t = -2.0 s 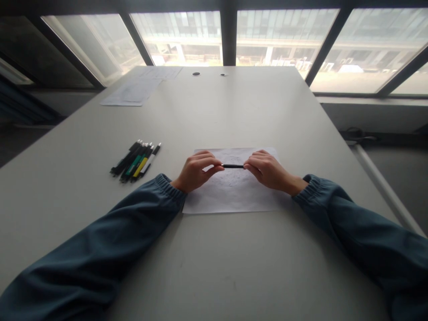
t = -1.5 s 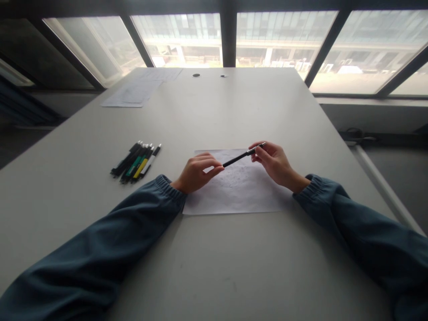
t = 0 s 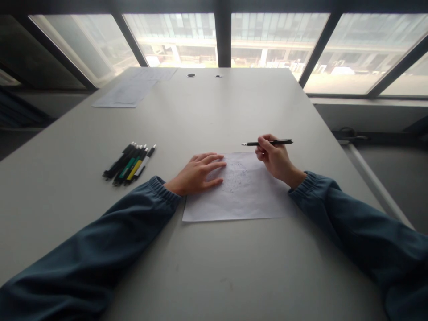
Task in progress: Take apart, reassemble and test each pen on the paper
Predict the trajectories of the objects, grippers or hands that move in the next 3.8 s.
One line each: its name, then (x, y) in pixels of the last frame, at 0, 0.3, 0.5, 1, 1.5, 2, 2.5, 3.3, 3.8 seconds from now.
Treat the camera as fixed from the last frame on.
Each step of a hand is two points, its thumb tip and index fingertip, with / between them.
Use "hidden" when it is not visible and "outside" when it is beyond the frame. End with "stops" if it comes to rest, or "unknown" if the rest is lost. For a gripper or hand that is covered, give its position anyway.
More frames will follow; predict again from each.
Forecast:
black pen with silver tip: (267, 143) (268, 149) (264, 149) (263, 149) (262, 150) (268, 148) (245, 162) (235, 150) (230, 149)
left hand: (221, 180)/(227, 165) (224, 184)/(231, 165) (224, 183)/(232, 165) (224, 183)/(232, 165) (224, 183)/(232, 165) (223, 180)/(228, 167) (224, 172)/(223, 163) (214, 157)/(213, 156) (208, 152)/(208, 152)
right hand: (260, 136)/(261, 142) (246, 151)/(249, 153) (244, 153)/(250, 156) (244, 154)/(250, 157) (243, 155)/(249, 157) (247, 149)/(250, 152) (239, 168)/(237, 164) (257, 142)/(246, 148) (250, 146)/(249, 149)

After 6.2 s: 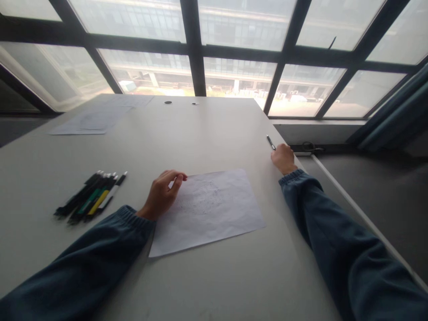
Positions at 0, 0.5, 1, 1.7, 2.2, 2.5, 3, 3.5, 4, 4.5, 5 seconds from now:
black pen with clip: hidden hidden hidden (82, 190) (113, 166) (185, 177) (197, 178) (207, 176) stops
left hand: (182, 176)/(186, 180) (183, 180)/(187, 186) (157, 179)/(160, 176) (87, 191)/(84, 193) (115, 165)/(114, 165) (187, 174)/(185, 176) (199, 179)/(192, 179) (196, 181)/(192, 175) (187, 180)/(186, 177) stops

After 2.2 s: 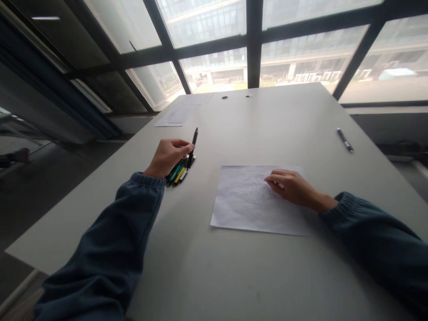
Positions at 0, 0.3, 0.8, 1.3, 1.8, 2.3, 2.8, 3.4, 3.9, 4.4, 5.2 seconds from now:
black pen with clip: (193, 148) (244, 164) (254, 166) (263, 166) (264, 165) stops
left hand: (194, 147)/(193, 148) (247, 161)/(243, 162) (256, 168)/(249, 166) (252, 169)/(248, 163) (244, 167)/(242, 164) (245, 169)/(244, 165) stops
right hand: (270, 182)/(266, 185) (271, 180)/(266, 182) (270, 181)/(267, 178) (280, 169)/(276, 168) (284, 167)/(284, 164) (286, 169)/(288, 166) (286, 167)/(287, 166) stops

